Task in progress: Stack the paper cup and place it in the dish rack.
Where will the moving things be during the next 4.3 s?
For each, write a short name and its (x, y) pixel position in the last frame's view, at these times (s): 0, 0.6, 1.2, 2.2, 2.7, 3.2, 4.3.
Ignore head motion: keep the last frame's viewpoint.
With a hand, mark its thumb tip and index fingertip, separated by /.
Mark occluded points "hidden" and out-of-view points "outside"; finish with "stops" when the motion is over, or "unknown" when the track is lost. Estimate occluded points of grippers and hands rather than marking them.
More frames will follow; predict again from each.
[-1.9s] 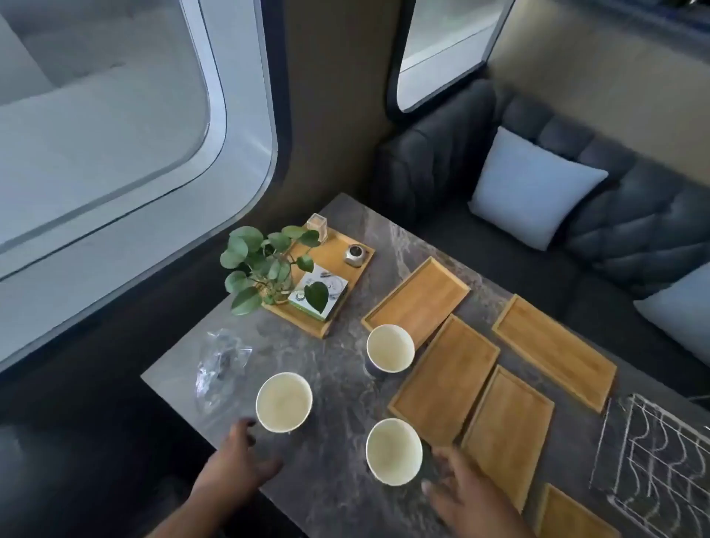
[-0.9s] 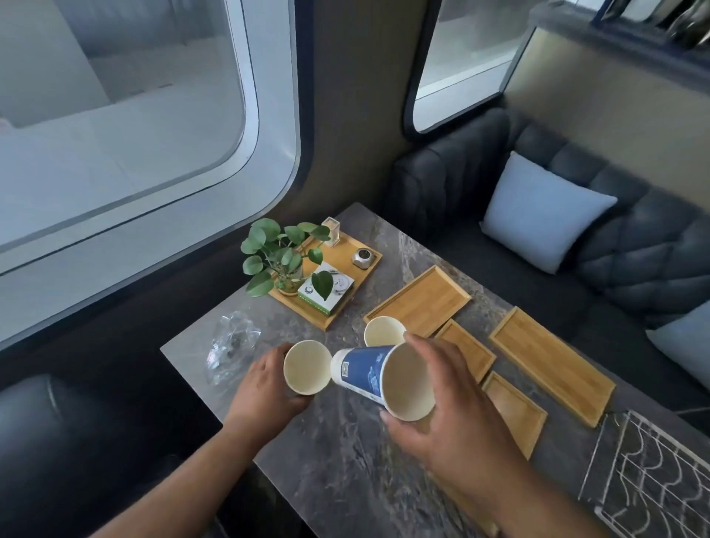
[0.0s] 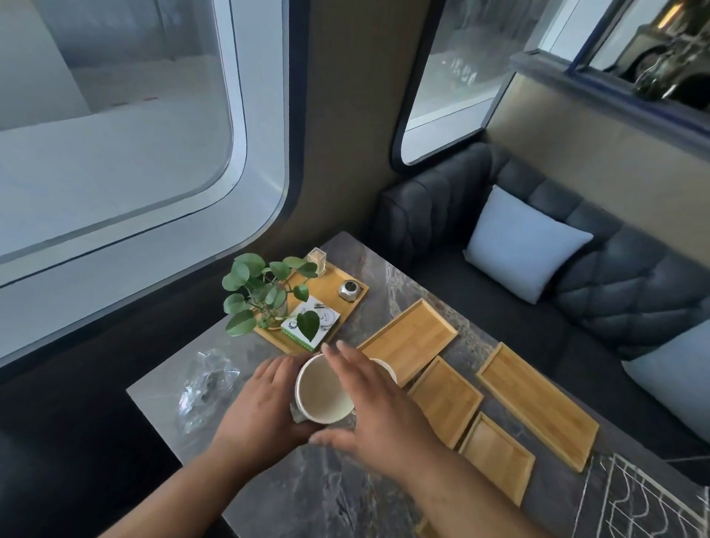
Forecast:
blue and white paper cup: (300, 404) (283, 392) (359, 389) outside (606, 530) outside outside
blue and white paper cup: (323, 389) (305, 376) (384, 382) outside outside outside outside
blue and white paper cup: (384, 371) (362, 380) (493, 359) outside (701, 537) outside outside
left hand: (327, 425)/(314, 359) (308, 407)/(294, 349) (395, 418)/(377, 355) outside outside/(669, 502) outside outside
right hand: (315, 433)/(335, 340) (358, 396)/(369, 343) (510, 402)/(556, 332) outside outside outside outside

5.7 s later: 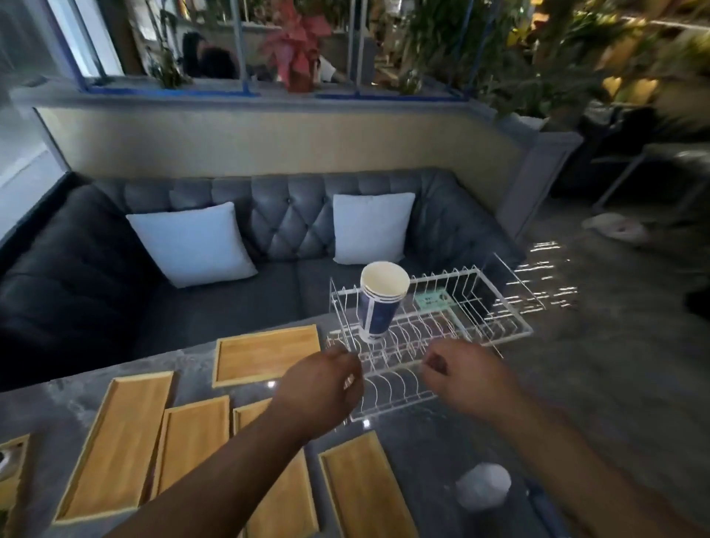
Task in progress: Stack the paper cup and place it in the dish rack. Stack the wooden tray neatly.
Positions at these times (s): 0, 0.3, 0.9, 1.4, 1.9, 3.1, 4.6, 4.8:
rectangular wooden tray: (366, 490) (366, 490) (377, 522) (381, 535) outside outside stops
rectangular wooden tray: (280, 488) (280, 488) (280, 488) (280, 488) (280, 488) (280, 488) (246, 504) outside
left hand: (362, 378)/(358, 376) (346, 465)/(342, 451) (350, 485)/(346, 468) (356, 470)/(352, 439) (263, 509)/(261, 495) outside (157, 533)/(152, 531) outside
right hand: (422, 370)/(430, 372) (416, 524)/(425, 514) outside outside outside (306, 515)/(315, 537) (314, 485)/(306, 489) (303, 505)/(313, 524)

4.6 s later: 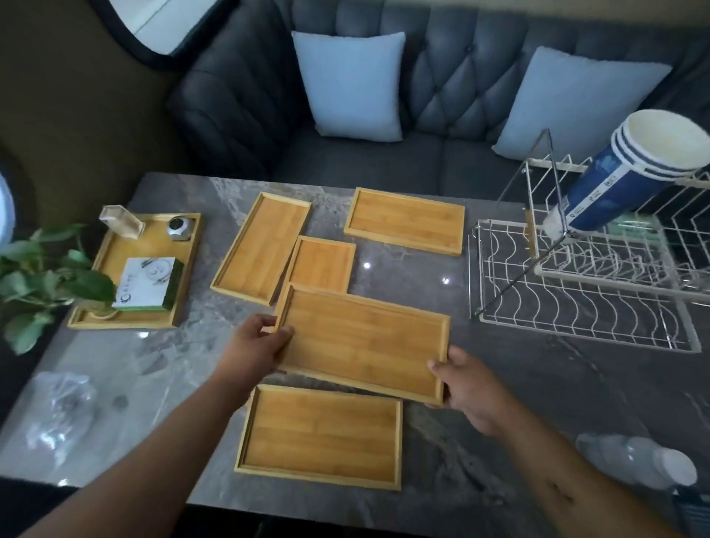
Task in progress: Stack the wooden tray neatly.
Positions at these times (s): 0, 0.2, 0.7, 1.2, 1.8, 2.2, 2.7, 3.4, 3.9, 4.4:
rectangular wooden tray: (363, 343) (343, 376) (327, 426) (331, 432) (335, 425) (335, 435) stops
rectangular wooden tray: (319, 270) (319, 270) (319, 270) (319, 270) (319, 270) (319, 270) (306, 303) (307, 306) (329, 307) (328, 410)
left hand: (286, 327)/(282, 324) (262, 359)/(255, 370) (247, 405)/(246, 402) (250, 412)/(249, 406) (262, 375)/(258, 385) (276, 338)/(258, 363) (259, 340)/(247, 364) (258, 336)/(264, 356) (255, 327)/(249, 318) (254, 388)/(250, 379)
right hand: (431, 359)/(422, 358) (412, 370)/(417, 391) (402, 424)/(404, 421) (398, 429)/(406, 428) (405, 412)/(413, 408) (391, 362)/(395, 347) (340, 281)/(346, 258) (349, 266)/(354, 256) (399, 300)/(401, 282) (406, 410)/(412, 414)

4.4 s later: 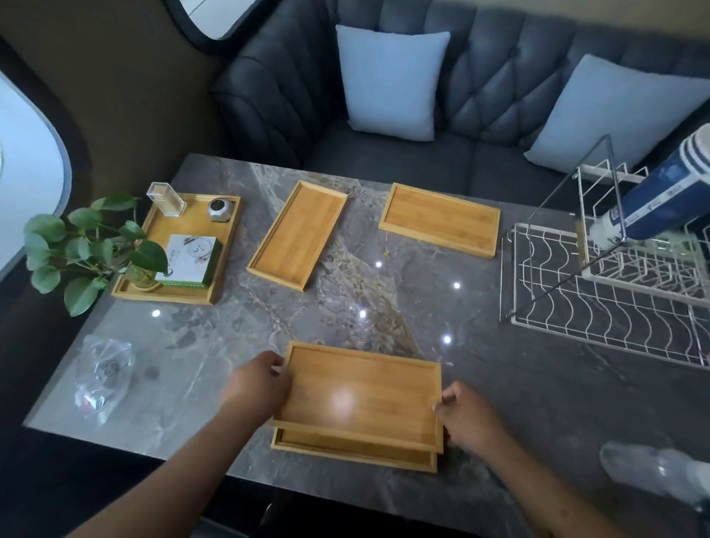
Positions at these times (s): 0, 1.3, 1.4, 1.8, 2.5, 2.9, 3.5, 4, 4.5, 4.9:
rectangular wooden tray: (358, 396) (371, 364) (371, 364) (369, 362) (368, 371) (368, 371) (368, 371) (368, 371) (368, 371) hidden
rectangular wooden tray: (297, 234) (297, 234) (297, 234) (297, 234) (297, 234) (289, 258) (285, 273) (345, 292) (370, 355) (368, 362)
left hand: (287, 369)/(282, 361) (300, 340)/(299, 333) (300, 340)/(298, 332) (305, 327)/(298, 335) (290, 282)/(287, 272) (270, 310)/(266, 304) (242, 300)/(232, 296) (273, 292)/(267, 279) (301, 323)/(298, 318) (302, 330)/(295, 319)
right hand: (434, 403)/(441, 407) (444, 380)/(436, 386) (441, 380)/(433, 385) (436, 365)/(440, 378) (423, 309)/(428, 308) (351, 260)/(353, 259) (329, 231)/(335, 221) (412, 287)/(401, 272) (445, 365)/(449, 365) (440, 366)/(447, 366)

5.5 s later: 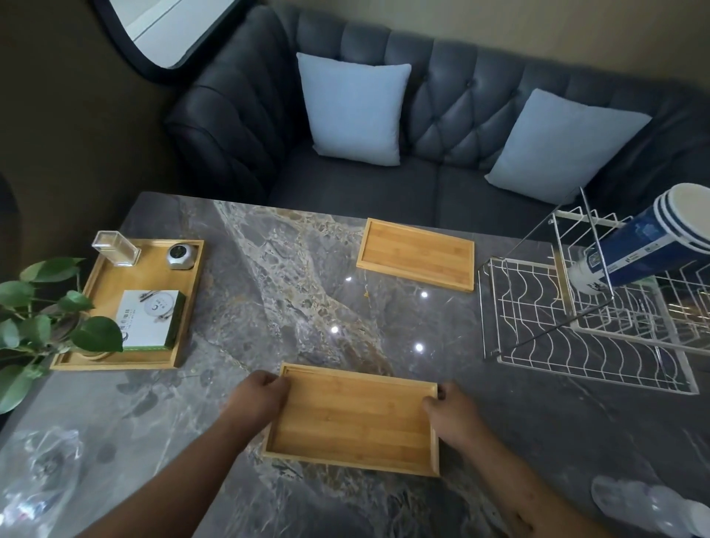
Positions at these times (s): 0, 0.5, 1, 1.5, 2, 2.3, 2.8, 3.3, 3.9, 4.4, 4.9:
rectangular wooden tray: (353, 419) (355, 435) (355, 435) (355, 435) (355, 435) (355, 435) (355, 435) hidden hidden hidden hidden
rectangular wooden tray: (416, 254) (416, 254) (416, 253) (326, 293) (327, 300) (342, 308) (356, 392) (359, 419) (354, 417) (355, 418) (353, 405)
left hand: (286, 372)/(281, 384) (269, 353)/(261, 350) (275, 342)/(268, 342) (280, 313)/(263, 319) (275, 309)/(262, 314) (277, 300)/(259, 293) (281, 374)/(275, 359) (285, 405)/(274, 389) (296, 389)/(290, 394) (320, 399)/(320, 404) (308, 383)/(316, 387)
right hand: (426, 397)/(432, 389) (392, 330)/(395, 331) (348, 281)/(353, 263) (312, 308)/(305, 298) (384, 290)/(392, 280) (411, 301)/(408, 299) (436, 415)/(433, 406) (437, 433)/(444, 434) (422, 430)/(416, 427) (426, 428)/(424, 429) (418, 393)/(414, 386)

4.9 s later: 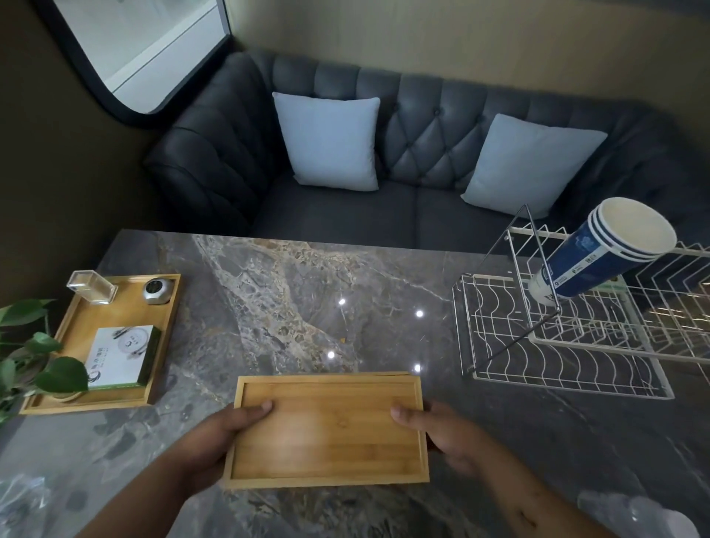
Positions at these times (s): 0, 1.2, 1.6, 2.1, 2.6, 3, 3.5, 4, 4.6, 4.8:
rectangular wooden tray: hidden (351, 376) (350, 373) (314, 373) (307, 357) (303, 286) (353, 316) (358, 332) stops
rectangular wooden tray: hidden (350, 389) (349, 385) (313, 385) (306, 372) (300, 294) (353, 329) (357, 347) stops
rectangular wooden tray: hidden (350, 401) (348, 398) (312, 397) (303, 386) (297, 302) (353, 343) (356, 362) stops
rectangular wooden tray: hidden (349, 416) (351, 415) (317, 412) (307, 402) (297, 313) (352, 359) (353, 379) stops
rectangular wooden tray: (327, 432) (349, 426) (348, 426) (310, 424) (300, 416) (322, 393) (353, 385) (356, 396) stops
left hand: (275, 412)/(287, 415) (289, 448)/(273, 354) (287, 437)/(276, 369) (286, 437)/(273, 367) (285, 425)/(252, 362) (310, 378)/(313, 344) (348, 408)/(322, 336) (350, 416)/(323, 338) (340, 416)/(323, 337) (339, 417)/(323, 338)
right hand: (388, 415)/(387, 408) (405, 441)/(424, 368) (406, 439)/(423, 368) (343, 430)/(334, 361) (327, 424)/(330, 361) (335, 389)/(356, 327) (372, 414)/(380, 338) (368, 418)/(378, 349) (367, 427)/(379, 353) (364, 426)/(376, 361)

